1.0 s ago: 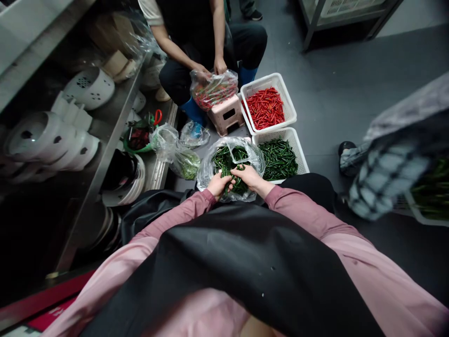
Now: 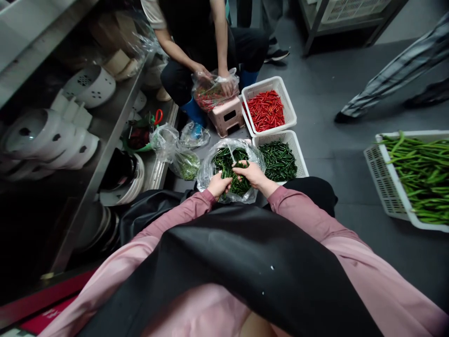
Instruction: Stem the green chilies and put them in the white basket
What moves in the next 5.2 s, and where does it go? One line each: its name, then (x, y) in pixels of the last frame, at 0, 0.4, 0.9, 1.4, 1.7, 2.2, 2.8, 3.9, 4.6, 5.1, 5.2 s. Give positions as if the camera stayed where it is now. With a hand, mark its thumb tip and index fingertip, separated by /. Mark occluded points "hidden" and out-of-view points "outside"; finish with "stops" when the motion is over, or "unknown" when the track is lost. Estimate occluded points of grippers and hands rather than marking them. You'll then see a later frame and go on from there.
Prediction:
handful of green chilies: (239, 170) (240, 177) (271, 152) hidden hidden hidden hidden hidden hidden hidden hidden
bunch of green chilies: (226, 175) (227, 170) (226, 175) (228, 171) (227, 173) (230, 172) (226, 173) (229, 172) (217, 165) (235, 171) hidden
left hand: (235, 176)/(229, 180) (236, 173)/(233, 176) (236, 175)/(231, 175) (238, 173)/(234, 175) (239, 177)/(234, 179) (239, 174)/(234, 178) (237, 173)/(232, 178) (238, 174)/(234, 179) (220, 169)/(220, 168) (239, 174)/(241, 168) (232, 183)/(234, 185)
right hand: (233, 169)/(235, 166) (235, 166)/(238, 170) (262, 149)/(267, 145) (237, 161)/(242, 164) (236, 165)/(238, 168) (231, 167)/(237, 169) (241, 157)/(241, 160) (231, 165)/(235, 170) (230, 174)/(239, 174) (235, 164)/(237, 167) (237, 166)/(240, 168)

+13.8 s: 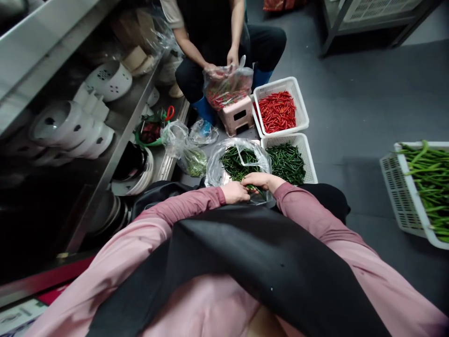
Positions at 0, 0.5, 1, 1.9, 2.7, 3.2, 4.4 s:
handful of green chilies: (252, 187) (253, 179) (250, 176) (254, 174) (246, 179) (248, 177) (244, 180)
left hand: (245, 198)/(245, 201) (231, 171)/(233, 169) unknown
right hand: (240, 185)/(245, 186) (245, 172)/(247, 171) (240, 174)/(244, 174) (254, 155)/(256, 157) (242, 171)/(246, 172) (243, 170)/(245, 170) (241, 178)/(246, 178)

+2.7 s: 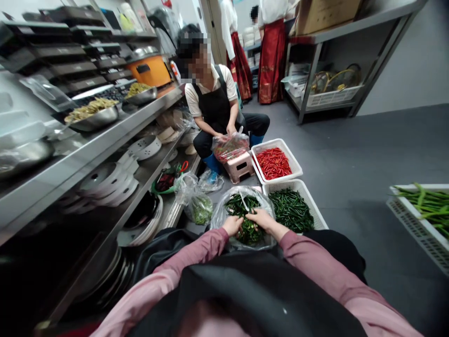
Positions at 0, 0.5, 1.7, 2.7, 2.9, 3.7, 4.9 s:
left hand: (246, 219)/(245, 226) (248, 227)/(248, 233) (241, 221)/(239, 225) (246, 226)/(245, 226) (244, 216)/(242, 220) (241, 210)/(241, 213) (244, 228)/(242, 224)
right hand: (244, 215)/(248, 216) (245, 214)/(247, 214) (244, 222)/(248, 223) (242, 219)/(246, 223) (244, 217)/(244, 219) (242, 221)/(243, 220) (245, 224)/(247, 222)

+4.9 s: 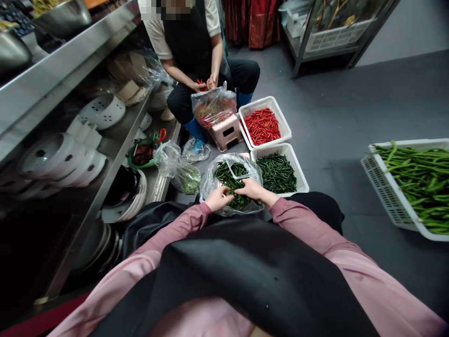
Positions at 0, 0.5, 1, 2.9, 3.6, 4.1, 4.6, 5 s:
handful of green chilies: (237, 188) (246, 181) (279, 165) hidden hidden hidden hidden hidden
left hand: (233, 196)/(231, 191) (230, 175)/(227, 182) (218, 183)/(221, 181) unknown
right hand: (234, 192)/(236, 189) (243, 186)/(244, 182) (279, 153)/(294, 151) (250, 167)/(247, 157) (233, 179)/(233, 182) (233, 176)/(237, 182) (231, 178)/(232, 180) (242, 173)/(242, 174)

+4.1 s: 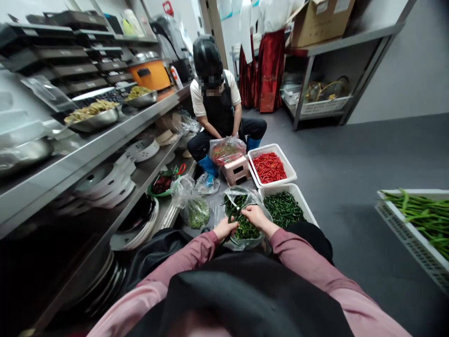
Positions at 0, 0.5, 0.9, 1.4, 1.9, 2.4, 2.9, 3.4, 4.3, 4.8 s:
left hand: (241, 222)/(238, 226) (240, 219)/(239, 223) (239, 223)/(239, 227) (242, 223)/(241, 230) (239, 221)/(237, 227) (236, 220)/(235, 225) (239, 227)/(242, 223) (244, 227)/(241, 229) (245, 215)/(241, 223) (237, 201)/(241, 205)
right hand: (240, 211)/(244, 217) (238, 211)/(239, 214) (248, 208)/(248, 209) (241, 212)/(248, 214) (241, 212)/(245, 213) (237, 217)/(238, 217) (235, 217)/(239, 221) (239, 217)/(242, 218) (239, 228)/(236, 220) (240, 220)/(243, 219)

